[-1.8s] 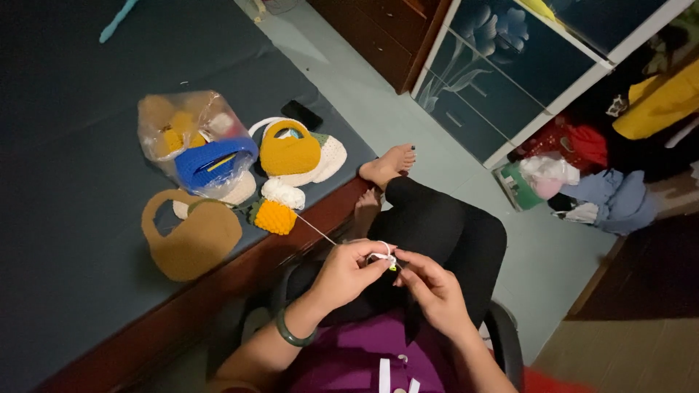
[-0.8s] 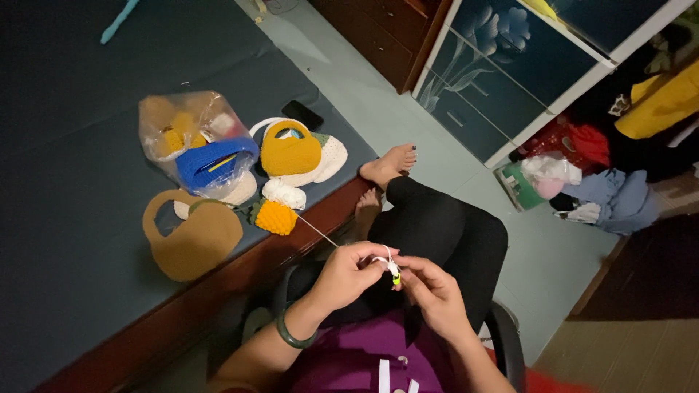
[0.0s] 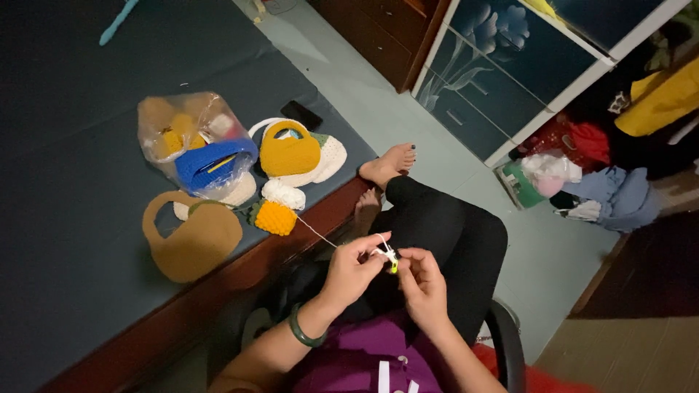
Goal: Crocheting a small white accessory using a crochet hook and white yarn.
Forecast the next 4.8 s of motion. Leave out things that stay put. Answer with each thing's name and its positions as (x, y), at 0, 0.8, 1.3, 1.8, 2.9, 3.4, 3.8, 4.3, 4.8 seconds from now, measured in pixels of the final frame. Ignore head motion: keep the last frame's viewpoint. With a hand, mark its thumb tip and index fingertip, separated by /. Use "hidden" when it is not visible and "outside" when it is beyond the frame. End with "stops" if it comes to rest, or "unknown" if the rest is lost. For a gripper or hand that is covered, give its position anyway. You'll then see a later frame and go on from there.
left hand: (382, 256)/(390, 234) (382, 257)/(394, 239) (377, 255)/(391, 243) (373, 254)/(389, 246) (386, 265)/(399, 249) stops
right hand: (403, 265)/(400, 255) (402, 268)/(402, 259) (402, 271)/(399, 265) (401, 276)/(397, 273) (403, 274)/(400, 264) (402, 276)/(393, 263) (402, 276)/(392, 260) (403, 273)/(396, 258) (404, 271)/(396, 254)

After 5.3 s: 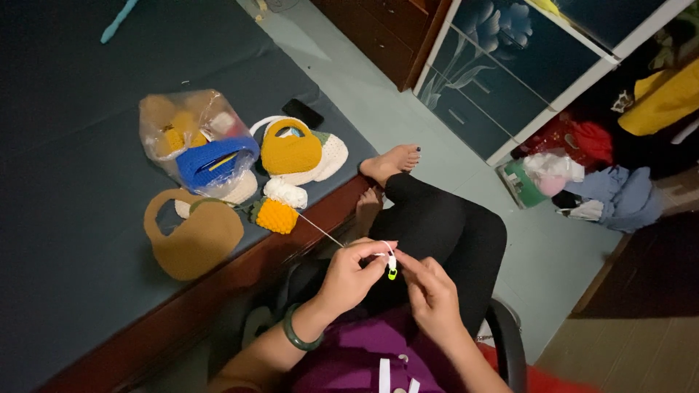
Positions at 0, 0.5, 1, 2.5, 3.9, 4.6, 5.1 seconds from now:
small white crochet piece with green stitch marker: (392, 264) (390, 265) (393, 263) (391, 267) (382, 218) (387, 256) (377, 257)
thin metal crochet hook: (399, 263) (400, 268) (402, 265) (401, 266) (392, 218) (396, 255) (388, 259)
ball of white yarn: (286, 193) (286, 193) (286, 193) (286, 193) (294, 197) (303, 197) (303, 197)
left hand: (383, 258)/(397, 249) (385, 257)/(395, 250) (389, 261)/(400, 245) (388, 258)/(397, 260) (368, 209)/(381, 202) (376, 251)/(392, 240) (376, 248)/(386, 241)
right hand: (410, 278)/(398, 253) (406, 276)/(395, 254) (407, 275)/(399, 258) (407, 273)/(401, 262) (400, 223)/(393, 206) (402, 259)/(391, 248) (399, 266)/(391, 260)

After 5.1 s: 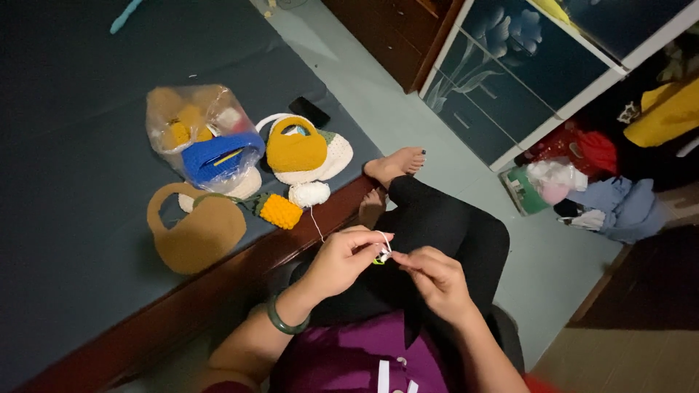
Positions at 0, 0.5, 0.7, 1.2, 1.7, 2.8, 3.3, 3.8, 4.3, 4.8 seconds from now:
small white crochet piece with green stitch marker: (382, 255) (384, 251) (384, 251) (388, 247) (394, 250) (390, 249) (401, 256) (400, 264) stops
thin metal crochet hook: (393, 258) (394, 255) (394, 254) (397, 247) (402, 247) (403, 259) (410, 258) stops
left hand: (381, 247)/(392, 240) (380, 245)/(394, 233) (380, 244)/(393, 233) (382, 244)/(391, 237) (386, 245)/(396, 233) (400, 256)/(404, 232) (400, 263)/(410, 236) (396, 255)/(406, 246) (394, 259)/(407, 248) (396, 259)/(413, 243)
right hand: (404, 266)/(396, 259) (407, 266)/(394, 254) (408, 264)/(394, 253) (411, 263)/(397, 251) (403, 256)/(398, 252) (410, 267)/(400, 255) (416, 263)/(404, 244) (414, 267)/(402, 252) (414, 270)/(403, 256) (413, 266)/(405, 260)

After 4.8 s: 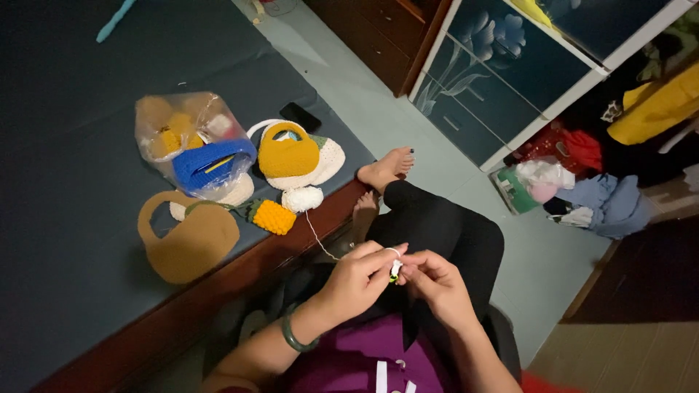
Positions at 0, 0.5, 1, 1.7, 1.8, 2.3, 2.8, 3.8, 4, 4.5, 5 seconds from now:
left hand: (390, 262)/(406, 245) (386, 257)/(401, 237) (388, 260)/(397, 234) (382, 258)/(396, 233) (393, 269)/(398, 233) (390, 270)/(399, 237) (392, 271)/(405, 243) (385, 263)/(399, 245) (383, 266)/(399, 245) (385, 260)/(394, 242) (382, 260)/(390, 238)
right hand: (407, 268)/(398, 263) (405, 273)/(406, 258) (410, 274)/(420, 254) (410, 280)/(416, 256) (410, 280)/(415, 256) (411, 280)/(420, 253) (410, 279)/(400, 260) (410, 279)/(401, 266) (409, 280)/(399, 267) (409, 281)/(394, 267) (410, 278)/(395, 262)

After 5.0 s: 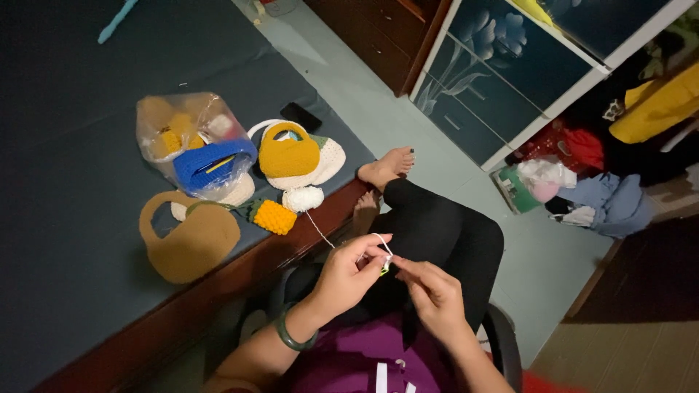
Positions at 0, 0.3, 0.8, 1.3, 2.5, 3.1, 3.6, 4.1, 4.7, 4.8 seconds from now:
right hand: (410, 277)/(394, 261) (407, 275)/(396, 260) (404, 261)/(400, 255) (407, 272)/(396, 256) (408, 270)/(397, 255) (406, 274)/(395, 258) (403, 273)/(393, 261) (404, 272)/(410, 255) (404, 277)/(411, 255) (405, 278)/(409, 258)

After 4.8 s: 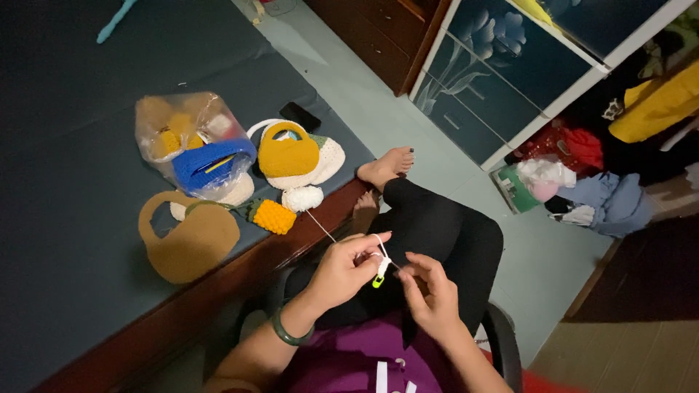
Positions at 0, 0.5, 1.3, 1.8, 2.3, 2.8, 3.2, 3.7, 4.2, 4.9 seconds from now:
small white crochet piece with green stitch marker: (382, 269) (388, 262) (390, 263) (386, 265) (382, 267) (384, 266) (391, 256) (395, 257) (383, 261) (392, 262)
left hand: (378, 257)/(392, 233) (388, 264)/(397, 235) (384, 266)/(401, 242) (383, 263)/(398, 243) (384, 258)/(393, 245) (383, 254)/(392, 252) (383, 255)/(389, 253) (389, 257)/(395, 236) (380, 252)/(389, 247) (393, 269)/(404, 245)
right hand: (405, 278)/(409, 257) (407, 274)/(409, 252) (405, 276)/(397, 253) (403, 278)/(394, 262) (405, 279)/(391, 265) (406, 277)/(394, 263) (405, 276)/(397, 268) (404, 267)/(401, 266) (404, 276)/(394, 263) (409, 267)/(399, 246)

